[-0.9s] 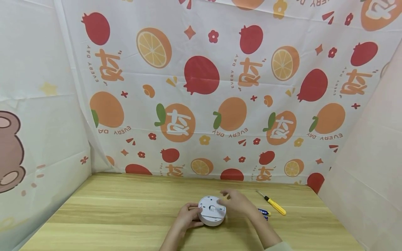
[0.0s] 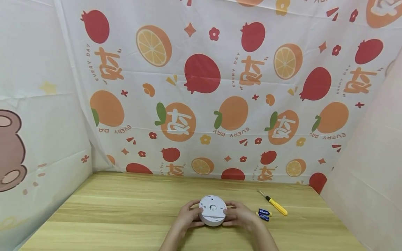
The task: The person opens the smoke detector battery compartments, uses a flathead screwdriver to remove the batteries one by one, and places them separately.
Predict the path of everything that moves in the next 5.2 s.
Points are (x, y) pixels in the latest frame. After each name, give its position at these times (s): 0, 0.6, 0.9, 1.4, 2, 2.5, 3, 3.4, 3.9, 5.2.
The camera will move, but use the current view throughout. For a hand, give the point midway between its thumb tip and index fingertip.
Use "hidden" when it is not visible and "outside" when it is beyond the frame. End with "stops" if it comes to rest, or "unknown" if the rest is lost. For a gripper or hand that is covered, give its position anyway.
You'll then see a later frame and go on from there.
round white smoke detector: (212, 211) (213, 211) (212, 211) (212, 211) (213, 211) (213, 211) (213, 211) (212, 212) (212, 212) (212, 199)
left hand: (191, 207) (192, 208) (192, 208) (192, 209) (192, 208) (192, 207) (192, 206) (191, 207) (190, 207) (188, 199)
right hand: (212, 209) (213, 208) (212, 208) (212, 207) (212, 208) (212, 208) (212, 209) (211, 210) (211, 209) (211, 201)

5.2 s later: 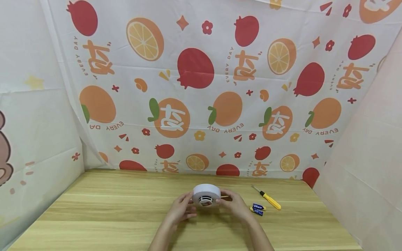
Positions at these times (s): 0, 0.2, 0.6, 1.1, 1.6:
round white smoke detector: (207, 195) (208, 195) (207, 196) (207, 201) (207, 206)
left hand: (183, 196) (185, 197) (185, 200) (186, 202) (185, 205)
right hand: (205, 197) (206, 195) (206, 198) (206, 204) (204, 208)

